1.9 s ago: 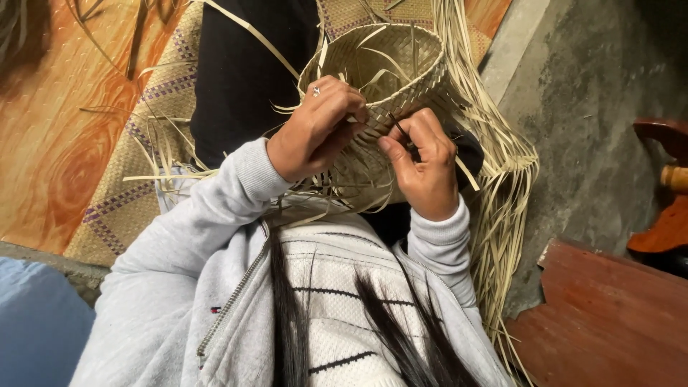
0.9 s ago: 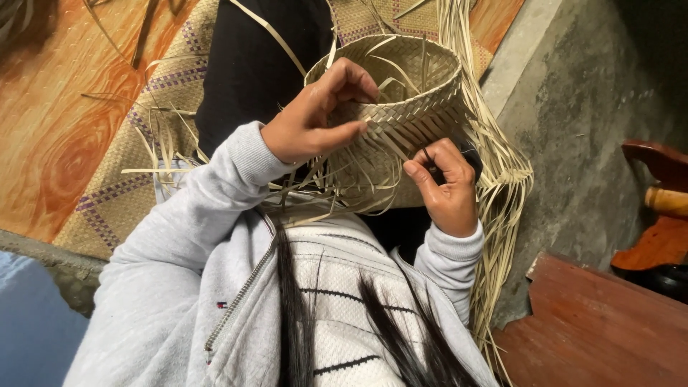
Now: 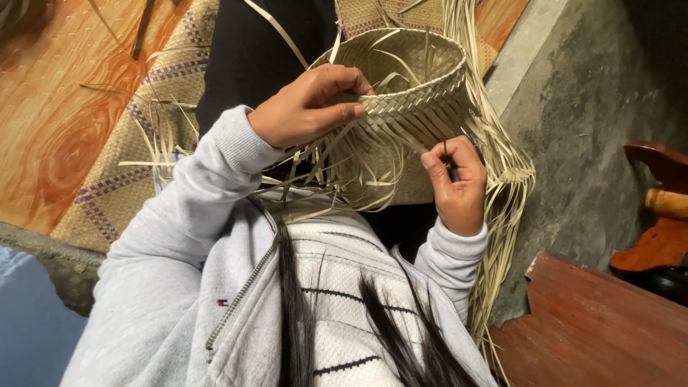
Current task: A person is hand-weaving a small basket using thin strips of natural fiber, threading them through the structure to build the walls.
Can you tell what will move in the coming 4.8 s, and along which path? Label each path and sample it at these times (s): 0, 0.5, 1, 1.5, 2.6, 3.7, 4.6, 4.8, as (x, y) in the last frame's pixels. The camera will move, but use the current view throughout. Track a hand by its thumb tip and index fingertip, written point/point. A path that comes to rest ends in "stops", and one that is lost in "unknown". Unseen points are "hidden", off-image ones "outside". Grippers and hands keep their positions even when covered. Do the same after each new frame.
small woven fiber basket: (391, 113) (393, 113) (391, 111) (388, 110) (393, 111) (407, 107) (397, 105) (396, 105)
left hand: (362, 112)/(371, 107) (360, 108)/(363, 102) (363, 109)/(365, 101) (374, 109)/(371, 107) (386, 96)/(347, 107) (387, 96)/(384, 102) (375, 90)/(380, 100) (371, 96)/(381, 99)
right hand: (425, 155)/(430, 162) (425, 154)/(430, 161) (422, 153)/(428, 161) (416, 156)/(422, 161) (416, 161)/(422, 166) (434, 138)/(416, 116) (416, 127)/(404, 107) (418, 124)/(405, 107)

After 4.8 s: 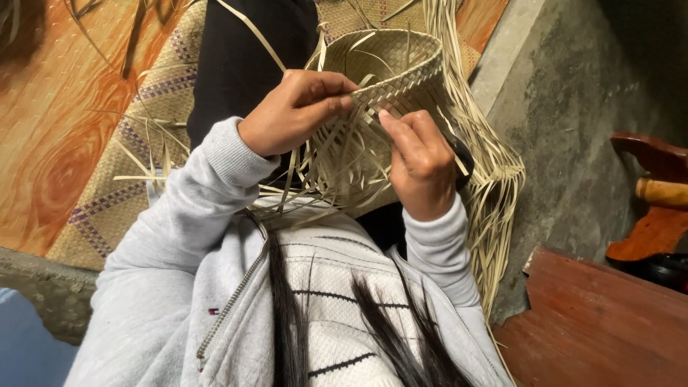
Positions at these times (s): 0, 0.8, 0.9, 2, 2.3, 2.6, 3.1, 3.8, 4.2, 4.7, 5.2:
thin dark metal weaving tool: hidden (381, 122) (379, 122) (375, 123) (371, 125) (370, 126) (368, 127) (374, 131) (371, 132) (372, 136) (372, 138)
left hand: (350, 104)/(360, 106) (359, 168)/(336, 157) (364, 175)/(382, 150) (337, 134)/(339, 115) (349, 134)/(343, 121) (356, 137)/(353, 129) (346, 126)/(310, 103) (346, 125)/(307, 105) (344, 126)/(302, 106) (349, 131)/(305, 116) (352, 137)/(304, 114)
right hand: (397, 128)/(383, 112) (387, 127)/(395, 125) (386, 129)/(393, 125) (381, 130)/(389, 126) (378, 129)/(381, 130) (377, 128)/(379, 131) (376, 135)/(381, 135) (377, 136)/(385, 137) (376, 137)/(384, 138) (376, 142)/(385, 143) (378, 143)/(387, 142)

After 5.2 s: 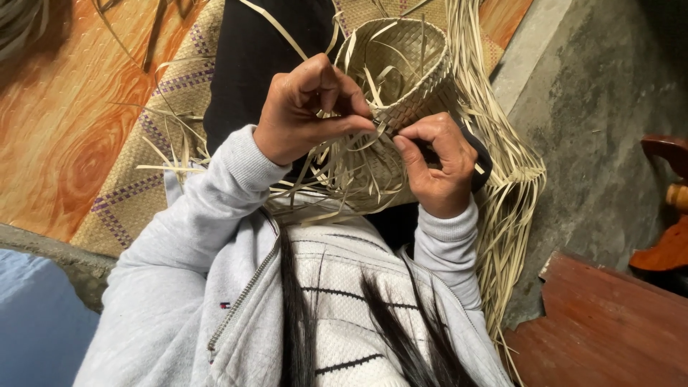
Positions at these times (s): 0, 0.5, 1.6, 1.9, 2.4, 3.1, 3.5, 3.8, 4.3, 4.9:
small woven fiber basket: (389, 105) (393, 107) (400, 109) (401, 109) (396, 100) (400, 104) (401, 104) stops
thin dark metal weaving tool: (389, 132) (391, 129) (401, 134) (397, 133) (432, 148) hidden hidden hidden (415, 133) (411, 136)
left hand: (368, 131)/(319, 107) (364, 133)/(364, 122) (358, 137)/(389, 96) (378, 133)/(388, 111) (364, 123)/(363, 95) (371, 110)/(363, 111) (367, 102)/(358, 97) (372, 123)/(366, 116) (371, 116)/(362, 103) (378, 132)/(363, 129)
right hand: (395, 138)/(405, 137) (395, 136)/(404, 140) (412, 140)/(402, 129) (409, 140)/(397, 126) (411, 149)/(421, 137) (408, 141)/(403, 136) (406, 140)/(403, 138) (407, 141)/(406, 141) (415, 138)/(416, 137) (413, 139)/(412, 141)

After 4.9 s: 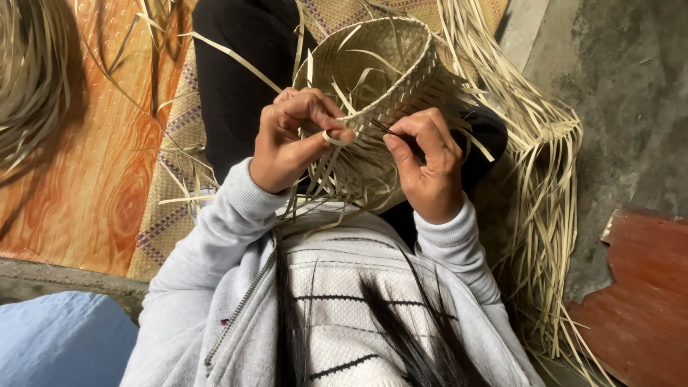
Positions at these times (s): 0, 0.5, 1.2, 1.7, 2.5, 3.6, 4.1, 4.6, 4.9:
small woven fiber basket: (374, 104) (373, 100) (376, 91) (379, 97) (376, 105) (380, 107) (375, 108) (365, 113) (368, 111)
thin dark metal weaving tool: (387, 130) (399, 125) (362, 86) (373, 108) (394, 131) (400, 130) (438, 145) (413, 133) (395, 130)
left hand: (353, 133)/(340, 133) (347, 124)/(334, 118) (328, 92)/(312, 83) (335, 117)/(334, 99) (351, 143)/(348, 136) (350, 141)/(342, 132) (363, 153)/(346, 120) (358, 163)/(357, 112) (360, 137)/(349, 120)
right hand: (389, 133)/(391, 135) (378, 133)/(393, 133) (357, 100)/(364, 99) (365, 123)/(369, 120) (370, 141)/(375, 149) (385, 140)/(387, 147) (414, 149)/(416, 153) (384, 135)/(395, 137) (369, 139)/(384, 139)

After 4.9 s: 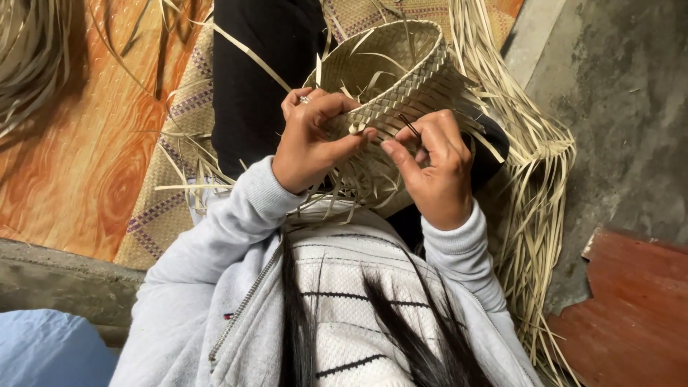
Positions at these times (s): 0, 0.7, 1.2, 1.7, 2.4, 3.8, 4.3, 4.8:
thin dark metal weaving tool: (412, 129) (409, 116) (410, 118) (414, 118) (435, 120) (421, 123) (438, 146) (429, 136)
left hand: (374, 134)/(363, 115) (372, 133)/(365, 114) (369, 124)/(367, 118) (365, 117)/(363, 113) (350, 111)/(355, 115) (352, 105)/(350, 113) (353, 105)/(352, 113) (357, 115)/(354, 122)
right hand: (385, 137)/(399, 138) (394, 127)/(407, 136) (390, 130)/(403, 139) (393, 130)/(405, 139) (408, 131)/(420, 140) (410, 121)/(418, 128) (405, 134)/(406, 134) (401, 128)/(398, 130)

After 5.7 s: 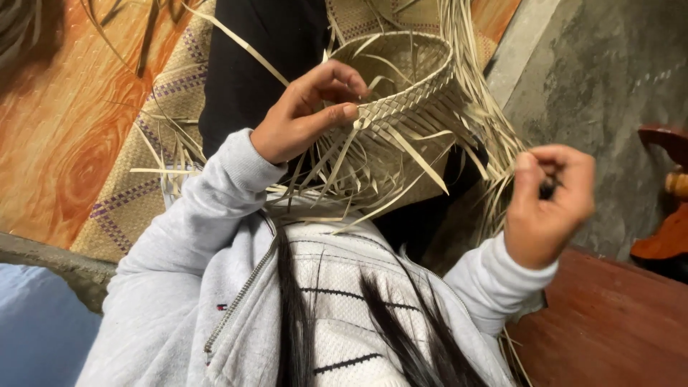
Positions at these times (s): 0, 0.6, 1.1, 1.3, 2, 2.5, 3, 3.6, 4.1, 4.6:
small woven fiber basket: (389, 113) (405, 109) (405, 115) (396, 111) (386, 114) (387, 112) (386, 111) (393, 113) stops
thin dark metal weaving tool: (549, 183) hidden hidden hidden hidden (427, 162) (425, 155) (436, 158) (439, 151) (442, 150)
left hand: (361, 109)/(368, 92) (378, 125)/(376, 117) (389, 132)/(381, 127) (380, 126)/(375, 119) (386, 139)/(375, 115) (376, 131)/(371, 94) (376, 131)/(367, 93) (362, 110)/(354, 85) (364, 115)/(357, 78) (357, 113)/(362, 80)
right hand: (524, 149)/(529, 153) (403, 139)/(403, 134) (392, 145)/(404, 149) (408, 143)/(415, 148) (391, 138)/(393, 147) (397, 144)/(402, 147) (402, 148)/(410, 160) (411, 152)/(420, 164) (412, 146)/(422, 159) (415, 145)/(424, 158)

